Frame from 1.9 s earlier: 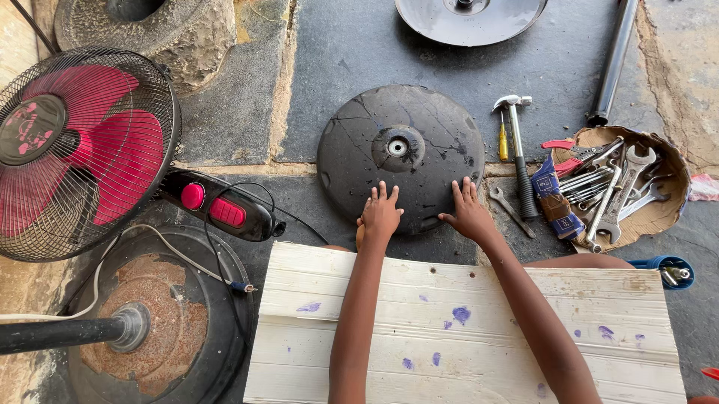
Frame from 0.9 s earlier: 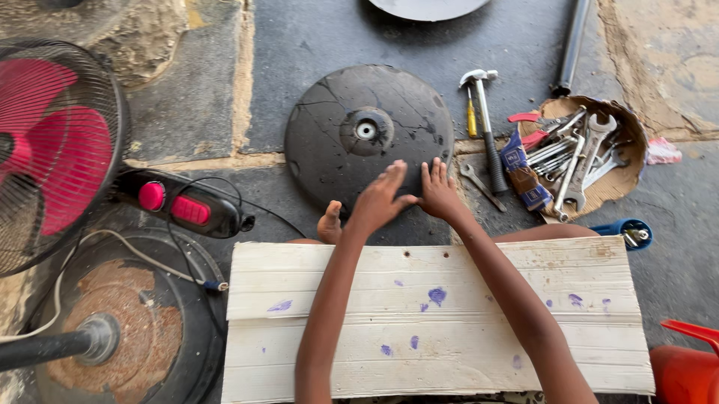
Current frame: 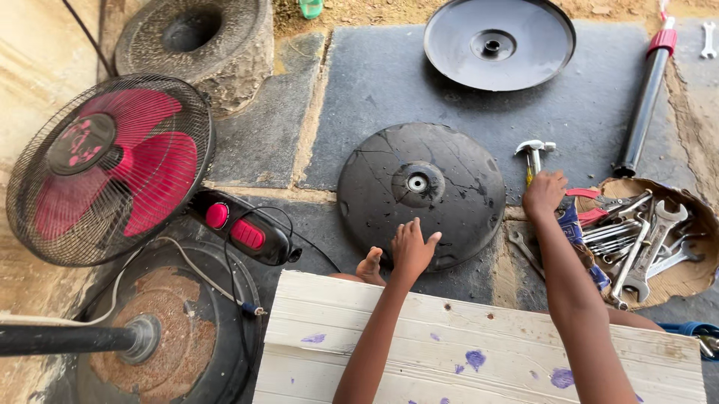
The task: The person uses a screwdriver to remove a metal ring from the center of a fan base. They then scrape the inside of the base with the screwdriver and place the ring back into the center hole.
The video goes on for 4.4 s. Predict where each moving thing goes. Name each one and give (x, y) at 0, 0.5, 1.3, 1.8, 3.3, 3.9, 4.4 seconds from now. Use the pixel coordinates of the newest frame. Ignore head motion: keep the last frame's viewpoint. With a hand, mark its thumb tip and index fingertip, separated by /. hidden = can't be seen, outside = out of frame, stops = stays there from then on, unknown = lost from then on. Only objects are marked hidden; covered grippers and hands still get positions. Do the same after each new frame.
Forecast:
yellow-handled screwdriver: (529, 173) (532, 180) (436, 216) (429, 180) (415, 183) (415, 175) (422, 185)
left hand: (437, 237)/(414, 221) (353, 208)/(342, 223) (402, 238)/(377, 218) (412, 239)/(394, 229) (421, 230)/(396, 218) (410, 217)/(394, 222) (419, 218)/(409, 192)
right hand: (536, 183)/(542, 175) (527, 190)/(535, 188) (462, 224)/(473, 227) (442, 204)/(449, 198) (430, 196)/(419, 182) (435, 194)/(429, 175) (443, 199)/(433, 182)

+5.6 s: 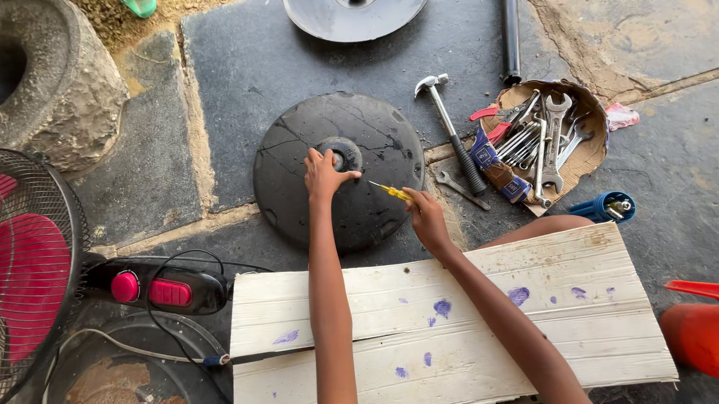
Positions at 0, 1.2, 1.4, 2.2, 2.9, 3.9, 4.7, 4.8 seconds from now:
yellow-handled screwdriver: (392, 191) (385, 193) (384, 194) (385, 195) (384, 193) (380, 201) stops
left hand: (360, 177)/(329, 166) (353, 173)/(330, 163) (351, 173)/(328, 164) (336, 164)/(328, 162) (346, 170)/(330, 164) (345, 171)/(331, 166) (350, 176)/(328, 167) (350, 175)/(329, 165)
right hand: (408, 204)/(402, 190) (398, 205)/(395, 191) (398, 205)/(394, 192) (398, 205)/(395, 191) (398, 204)/(394, 190) (394, 216)/(401, 213) stops

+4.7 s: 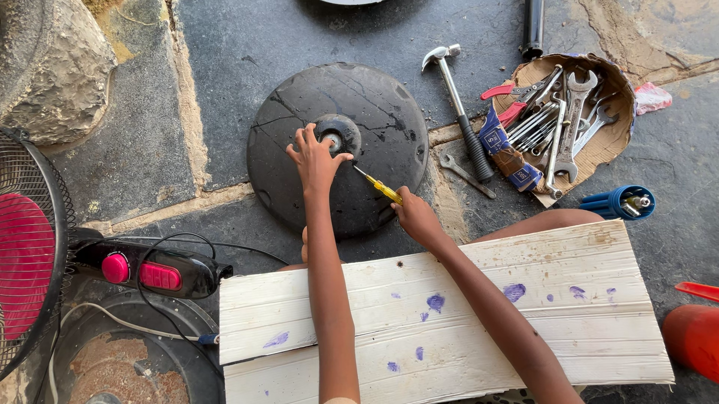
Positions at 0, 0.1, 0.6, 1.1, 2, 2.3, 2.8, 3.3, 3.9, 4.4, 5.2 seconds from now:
yellow-handled screwdriver: (380, 186) (380, 186) (379, 186) (379, 185) (383, 181) (380, 184) (405, 163) (402, 163) (414, 162) (427, 166) (415, 152)
metal ring washer: (334, 141) (334, 141) (333, 142) (334, 143) (335, 148) (336, 148) (363, 144) (364, 140) (358, 143) (367, 144) (353, 150)
left hand: (350, 158)/(328, 148) (350, 158)/(329, 146) (351, 156)/(326, 146) (349, 162)/(329, 148) (342, 158)/(332, 152) (338, 148)/(331, 148) (352, 140)/(355, 141) (354, 137)/(355, 140) (348, 140)/(348, 147) (359, 139)/(362, 146) (350, 141)/(345, 148)
right hand: (392, 204)/(400, 201) (392, 204)/(400, 201) (391, 205)/(400, 201) (391, 204)/(399, 200) (394, 199)/(402, 195) (392, 198)/(399, 196) (425, 180)/(425, 180) (417, 179)/(424, 185) (427, 172)/(434, 186) (442, 168)/(437, 183) (446, 167)/(436, 177)

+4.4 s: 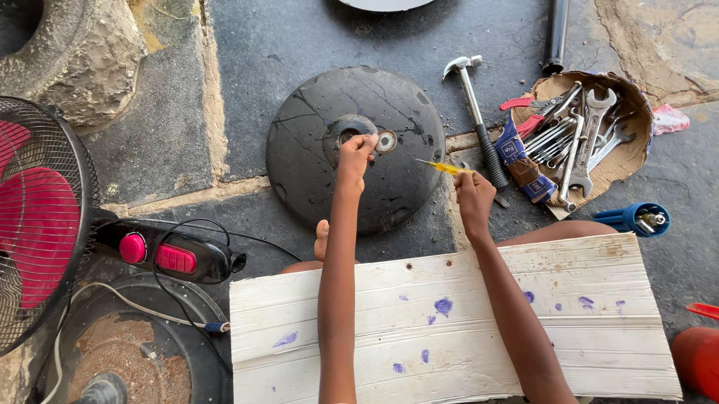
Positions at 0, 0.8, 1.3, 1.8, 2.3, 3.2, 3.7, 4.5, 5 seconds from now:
yellow-handled screwdriver: (443, 167) (432, 153) (429, 162) (415, 177) (416, 171) (409, 173) (409, 176) (398, 188) (393, 187)
metal ring washer: (384, 141) (369, 146) (381, 145) (372, 144) (379, 151) (386, 152) (384, 153) (378, 161) (381, 160)
left hand: (376, 135)/(378, 142) (367, 137)/(361, 144) (374, 136)/(372, 148) (369, 143)/(372, 133) (373, 149)/(377, 143) (377, 150)/(382, 144) (375, 150)/(379, 147) (361, 157)/(374, 158) (368, 160)/(375, 159)
right hand: (458, 171)/(452, 185) (463, 169)/(451, 179) (458, 171)/(445, 166) (434, 178)/(435, 173) (430, 177)/(428, 166) (425, 176)/(423, 171) (425, 178)/(423, 176) (402, 195)/(400, 181) (396, 195)/(394, 181)

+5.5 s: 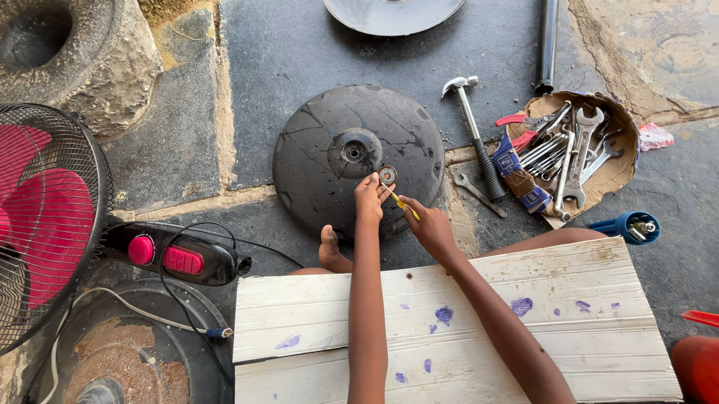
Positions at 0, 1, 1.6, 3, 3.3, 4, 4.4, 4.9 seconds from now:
right hand: (404, 209)/(402, 198) (407, 207)/(403, 196) (404, 206)/(401, 196) (407, 202)/(406, 184) stops

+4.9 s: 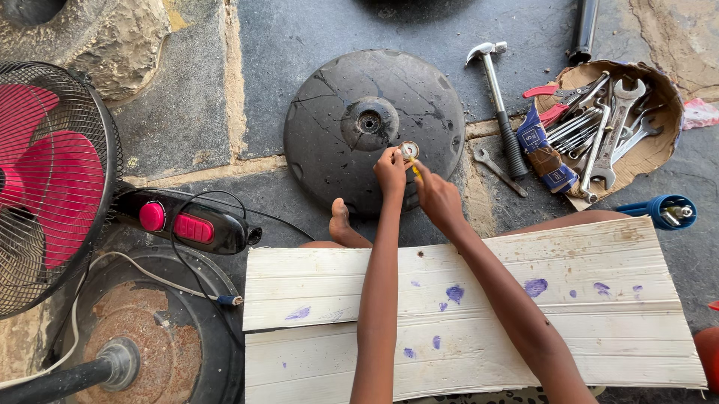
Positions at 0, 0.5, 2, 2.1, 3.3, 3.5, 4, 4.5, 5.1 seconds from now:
yellow-handled screwdriver: (416, 169) (422, 171) (439, 173) (439, 176) (430, 168) (442, 162) (432, 165) (426, 173) (430, 172)
right hand: (417, 182)/(419, 163) (421, 178)/(423, 162) (441, 179)/(441, 167) (442, 180)/(441, 168) (437, 184)/(445, 178) (436, 180)/(443, 173) (432, 180)/(438, 171) (428, 185)/(431, 166) (435, 187)/(444, 178)

